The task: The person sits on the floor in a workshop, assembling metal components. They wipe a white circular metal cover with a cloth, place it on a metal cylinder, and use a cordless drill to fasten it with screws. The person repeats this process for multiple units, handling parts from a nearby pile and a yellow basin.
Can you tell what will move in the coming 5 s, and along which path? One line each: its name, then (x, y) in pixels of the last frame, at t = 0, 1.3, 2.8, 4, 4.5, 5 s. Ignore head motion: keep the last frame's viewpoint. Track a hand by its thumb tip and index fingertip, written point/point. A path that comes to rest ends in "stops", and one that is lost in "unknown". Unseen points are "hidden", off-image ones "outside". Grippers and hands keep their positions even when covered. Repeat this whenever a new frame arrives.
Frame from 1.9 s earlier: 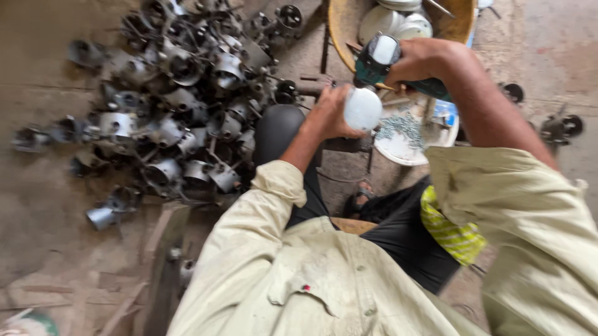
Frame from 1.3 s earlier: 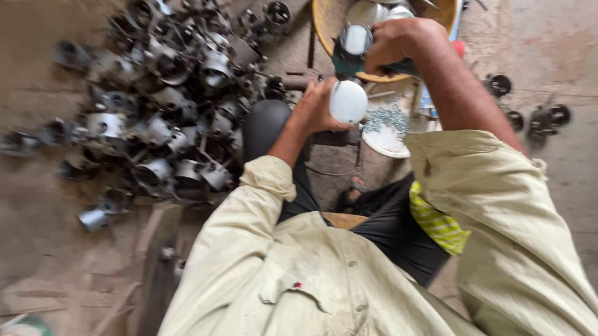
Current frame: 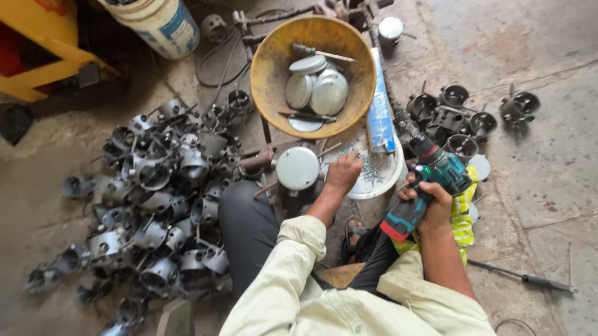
teal cordless drill: (437, 175) (371, 231) (348, 238) (338, 195) (313, 159) (307, 161)
small silver screw: hidden (320, 187) (312, 197) hidden hidden hidden
left hand: (355, 167)/(357, 167) (313, 179)/(317, 181) (308, 185)/(292, 158) (306, 180)/(290, 153) (301, 173)/(288, 150) (301, 173)/(288, 150)
right hand: (425, 185)/(414, 166) (346, 247)/(346, 223) (345, 255)/(345, 238) (355, 213)/(352, 198) (335, 175)/(334, 167) (330, 171)/(329, 163)

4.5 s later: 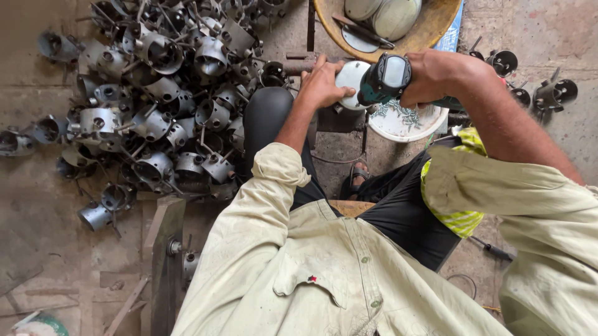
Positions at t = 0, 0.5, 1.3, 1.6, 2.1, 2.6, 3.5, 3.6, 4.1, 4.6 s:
teal cordless drill: (388, 79) (382, 79) (370, 79) (373, 79) (366, 71) (378, 72) (378, 76) stops
right hand: (409, 104)/(407, 95) (409, 98)/(406, 89) (403, 91)/(400, 85) (404, 92)/(401, 85) (402, 94)/(398, 87) (407, 98)/(397, 83) (411, 104)/(402, 87) (411, 105)/(401, 87) (410, 107)/(399, 85) (406, 105)/(396, 80)

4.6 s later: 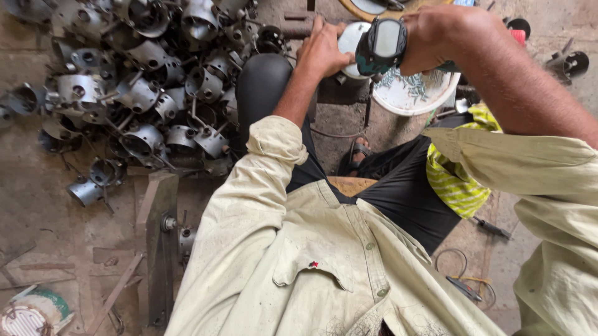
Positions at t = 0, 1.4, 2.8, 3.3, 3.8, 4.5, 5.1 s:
teal cordless drill: (383, 46) (415, 19) outside outside (446, 20) (410, 104) (395, 54)
left hand: (352, 59)/(342, 25) (355, 65)/(345, 29) (353, 60)/(346, 33) (353, 62)/(345, 36) (354, 66)/(342, 28) (353, 62)/(336, 25) (355, 61)/(338, 23)
right hand: (416, 79)/(405, 50) (407, 53)/(405, 24) (412, 26)/outside (413, 22)/outside (421, 57)/(438, 7) (396, 131)/(399, 110) (414, 88)/(411, 65)

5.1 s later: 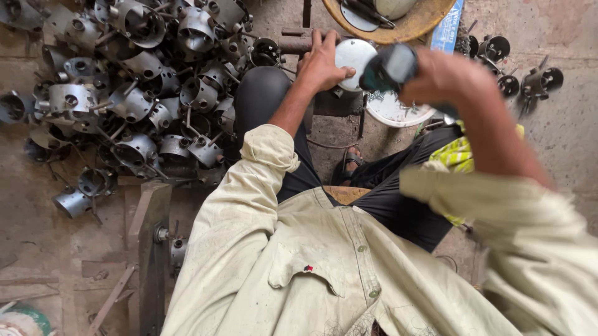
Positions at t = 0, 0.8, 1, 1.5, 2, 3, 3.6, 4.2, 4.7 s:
teal cordless drill: (391, 70) (385, 71) (385, 72) (441, 107) (402, 224) (402, 229) stops
metal cylinder with white cover: (354, 64) (353, 64) (353, 65) (350, 65) (367, 73) (416, 180) (415, 171) (411, 174) (544, 136)
left hand: (351, 75)/(335, 39) (350, 73)/(333, 37) (351, 74)/(332, 37) (351, 79)/(338, 21) (363, 110)/(363, 31) (388, 214)/(427, 137) (374, 193)/(413, 123) (368, 200)/(397, 128) (356, 154)/(356, 102)
right hand: (408, 102)/(406, 80) (407, 95)/(407, 81) (405, 96)/(403, 77) (442, 133)/(444, 118) (412, 245)/(414, 204) (442, 208)/(419, 137) (394, 200)/(447, 148) (391, 212)/(454, 163) (544, 148)/(575, 138)

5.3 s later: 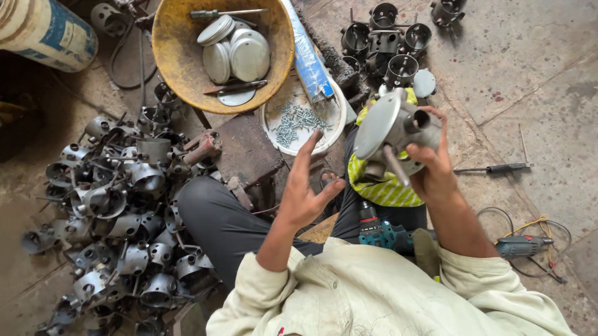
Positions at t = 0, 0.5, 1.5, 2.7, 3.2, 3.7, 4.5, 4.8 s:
metal cylinder with white cover: (397, 133) (363, 161) (346, 182) (436, 115) hidden hidden (424, 28) (424, 28)
open metal cylinder with rods: hidden hidden hidden hidden hidden (198, 279) (152, 279) (149, 202)
left hand: (344, 185)/(314, 132) (360, 196)/(327, 134) (337, 216)/(310, 151) (244, 189)/(232, 168) (205, 231)/(184, 219) (194, 287)/(180, 292) (151, 283)/(139, 289) (181, 215)/(180, 206)
right hand: (413, 150)/(421, 108) (364, 182)/(371, 139) (350, 228)/(354, 158) (454, 98)/(442, 103) unknown

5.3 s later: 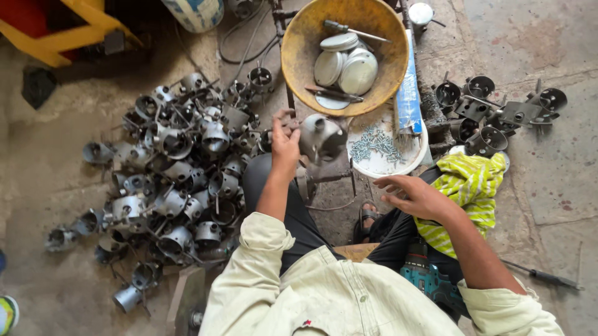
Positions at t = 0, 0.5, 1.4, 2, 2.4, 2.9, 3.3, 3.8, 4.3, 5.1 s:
white round metal cover: (327, 68) (327, 68) (315, 59) (310, 49) (319, 57) (323, 57) (326, 54) (298, 69) (210, 188) (266, 144)
white round metal cover: hidden hidden hidden (339, 57) (339, 57) (339, 52) (340, 53) (332, 73) stops
left hand: (299, 134)/(296, 120) (305, 128)/(303, 129) (329, 69)/(306, 42) (324, 67)/(308, 46) (328, 72)/(305, 41) (334, 72)/(309, 43) (338, 81)/(316, 35) (316, 78)/(290, 46) (188, 193)/(203, 185) (246, 151)/(256, 125)
right hand: (384, 198)/(376, 183) (385, 194)/(378, 180) (456, 150)/(466, 146) (454, 151)/(461, 149) (458, 146)/(464, 146) (454, 141)/(460, 140) (455, 145)/(460, 144) (455, 147)/(460, 143) (457, 147)/(462, 142) (320, 270)/(295, 266)

